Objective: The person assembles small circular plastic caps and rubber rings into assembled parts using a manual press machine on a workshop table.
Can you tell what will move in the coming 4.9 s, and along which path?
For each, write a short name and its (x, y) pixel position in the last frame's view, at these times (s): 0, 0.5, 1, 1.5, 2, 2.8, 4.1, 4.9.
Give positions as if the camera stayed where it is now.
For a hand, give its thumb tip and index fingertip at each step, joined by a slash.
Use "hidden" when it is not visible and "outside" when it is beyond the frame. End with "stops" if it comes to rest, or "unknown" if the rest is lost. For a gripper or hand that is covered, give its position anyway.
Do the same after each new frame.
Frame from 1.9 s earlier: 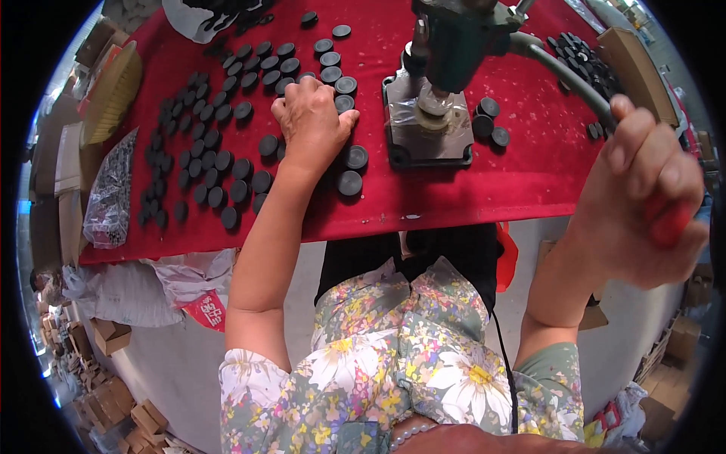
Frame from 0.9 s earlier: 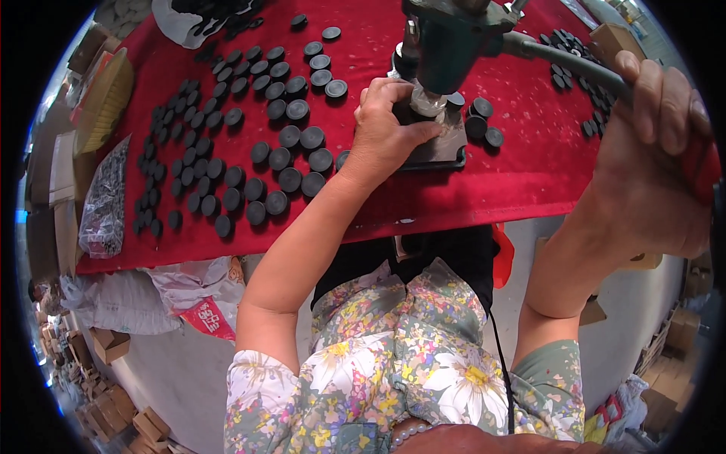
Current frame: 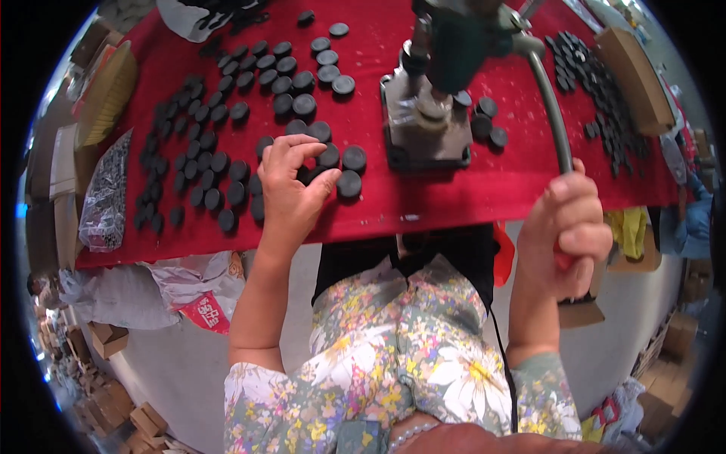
press lever with red grip: (561, 148) (612, 67) (609, 59) (609, 58) (607, 59) (607, 58) (608, 53) (610, 53)
round black plastic cap: (354, 158) (355, 156) (405, 116) (418, 114) (415, 110) (420, 103) (460, 98) (460, 98)
round black plastic cap: (348, 184) hidden hidden hidden hidden hidden (397, 116) (419, 106)
left hand: (336, 184)/(322, 158) (366, 159)/(349, 136) (419, 125)/(404, 104) (434, 130)/(412, 100) (432, 124)/(419, 102) (440, 126)/(424, 90) (407, 136)/(393, 108) (439, 130)/(428, 98)
right hand: (589, 269)/(566, 237) (708, 183)/(683, 154) (708, 175)/(680, 143) unknown

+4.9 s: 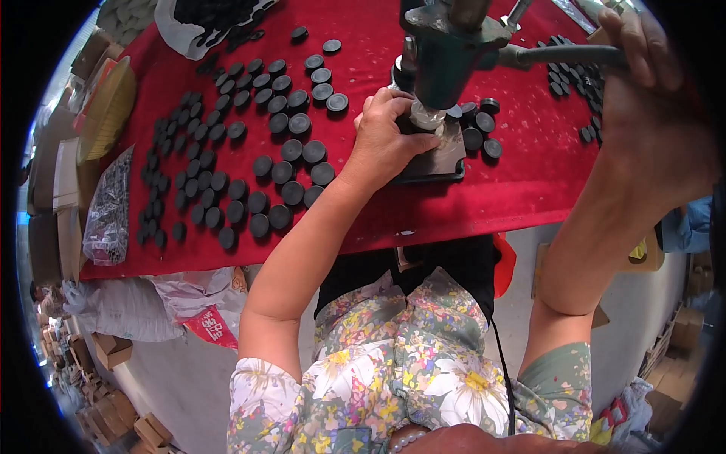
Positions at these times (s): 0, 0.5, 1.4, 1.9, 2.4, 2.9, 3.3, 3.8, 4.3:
press lever with red grip: (601, 54) (554, 135) (599, 54) (593, 47) (591, 47) (591, 84) (572, 135) (598, 42) (593, 43)
round black plastic cap: (411, 121) (460, 123) stops
round black plastic cap: (322, 174) (322, 174) (325, 176) (405, 127) (409, 125) (425, 126) stops
black cap with metal bearing: (314, 152) (314, 152) (314, 152) (314, 152) (314, 152) (320, 149) (324, 147) (395, 142) (409, 125)
left hand: (433, 144)/(421, 112) (351, 175)/(335, 136) (332, 187)/(311, 175) (412, 144)/(398, 122) (429, 144)/(414, 115) (382, 148)/(366, 114) (328, 168)/(315, 137) (407, 152)/(393, 130) (432, 137)/(418, 112)
right hand: (701, 190)/(676, 156) (605, 299)/(578, 252) (699, 186)/(683, 152) (699, 171)/(679, 130) (697, 198)/(675, 147) (691, 259)/(670, 182) (630, 289)/(601, 234) unknown

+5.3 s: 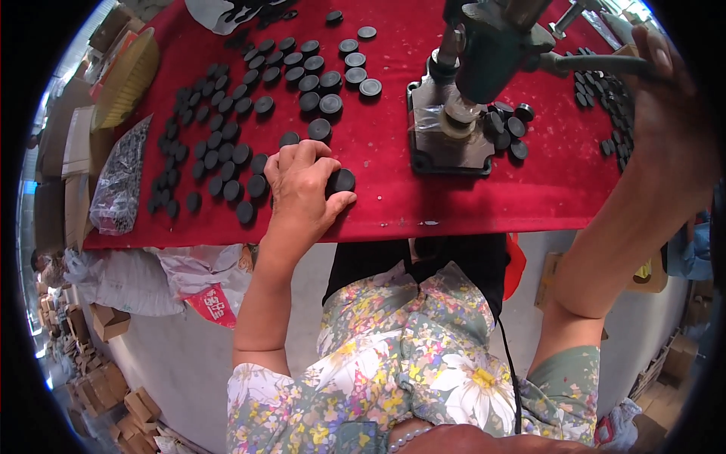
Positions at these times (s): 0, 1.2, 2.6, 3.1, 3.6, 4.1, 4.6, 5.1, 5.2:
press lever with red grip: (622, 65) (612, 48) (612, 138) (581, 75) (558, 40) (564, 50) stops
black cap with metal bearing: (457, 119) (437, 112) (458, 118) (437, 111) (424, 193) (443, 232) (448, 231) (444, 248) (433, 244)
round black plastic cap: (341, 182) (362, 175) stops
left hand: (348, 197)/(334, 166) (459, 136)/(446, 100) (428, 135)/(421, 96) (454, 132)/(443, 99) (428, 214)/(434, 185) (439, 241)/(452, 216) (435, 220)/(444, 220) (444, 241)/(450, 236) (437, 240)/(443, 239)

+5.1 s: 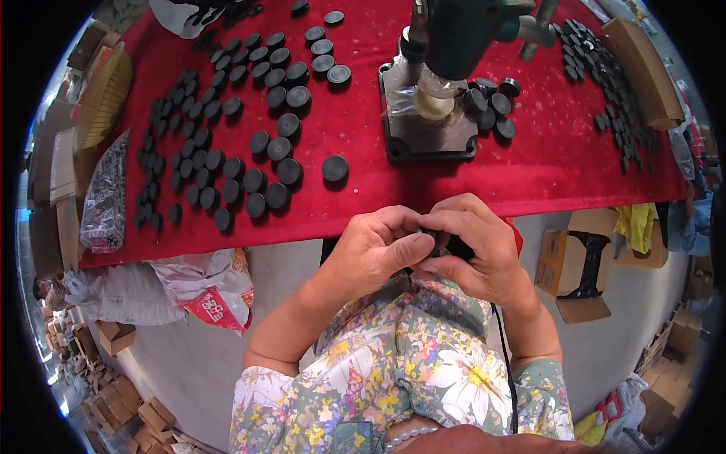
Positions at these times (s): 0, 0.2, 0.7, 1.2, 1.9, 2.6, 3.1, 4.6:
black cap with metal bearing: (427, 241) (415, 237) (416, 232) (364, 201) (262, 193) (270, 218) hidden hidden
black plastic cap half: hidden (454, 239) (452, 229) (438, 190) (279, 9) hidden hidden hidden
left hand: (425, 234)/(434, 227) (418, 234)/(427, 230) (410, 241)/(432, 213) (352, 203)/(376, 177) (271, 191)/(243, 172) (283, 218)/(251, 196) (319, 248)/(321, 234) (300, 247)/(298, 227)
right hand: (431, 255)/(425, 219) (450, 235)/(437, 220) (468, 212)/(436, 199) (437, 180)/(419, 165) (282, 6)/(271, 6) outside outside outside

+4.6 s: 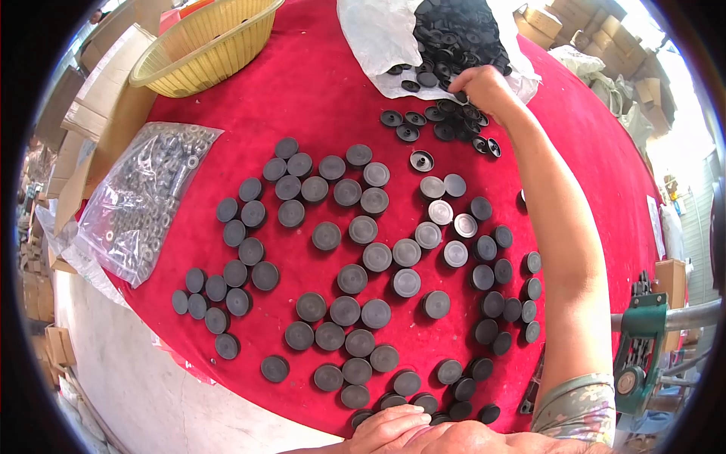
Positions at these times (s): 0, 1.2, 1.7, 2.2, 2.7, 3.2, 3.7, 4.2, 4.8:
black cap with metal bearing: hidden (421, 430) (427, 427) outside (524, 445) (522, 448) (523, 448) (520, 449) (517, 445)
black plastic cap half: (461, 95) (470, 87) (506, 450) outside (529, 447) stops
left hand: (408, 442)/(416, 427) (431, 430)/(426, 415) (437, 442)/(437, 406) outside/(532, 440) outside/(526, 430) outside/(522, 426) (518, 453)/(527, 428) outside/(528, 432) (519, 450)/(521, 430)
right hand: (472, 91)/(453, 87) (466, 82)/(466, 78) (505, 450)/outside outside outside/(537, 453) outside/(539, 448) (522, 453)/(542, 446) outside/(533, 434) outside/(538, 438)

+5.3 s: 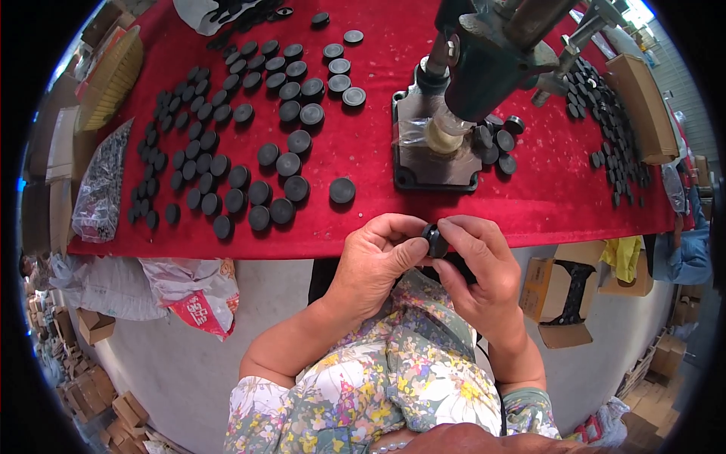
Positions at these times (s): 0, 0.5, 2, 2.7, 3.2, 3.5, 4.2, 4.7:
press lever with red grip: (582, 36) (582, 36) (582, 36) (582, 36) (582, 36) (582, 36) (586, 13) (603, 152)
black cap with metal bearing: (432, 241) (427, 234) (415, 201) (417, 132) (417, 133) (422, 135) (423, 136) (435, 140)
black plastic cap half: (438, 242) (432, 234) (416, 200) (417, 131) (417, 132) (422, 133) (423, 134) (435, 139)
left hand: (420, 240)/(426, 221) (427, 236)/(432, 225) (424, 212)/(419, 178) (435, 143)/(414, 88) (435, 146)/(414, 92) (439, 148)/(424, 93) (440, 149)/(422, 92) (422, 160)/(403, 92)
right hand: (442, 261)/(446, 225) (440, 252)/(439, 218) (443, 224)/(431, 211) (491, 244)/(478, 230) (579, 193)/(564, 176) (662, 57)/(644, 41) unknown

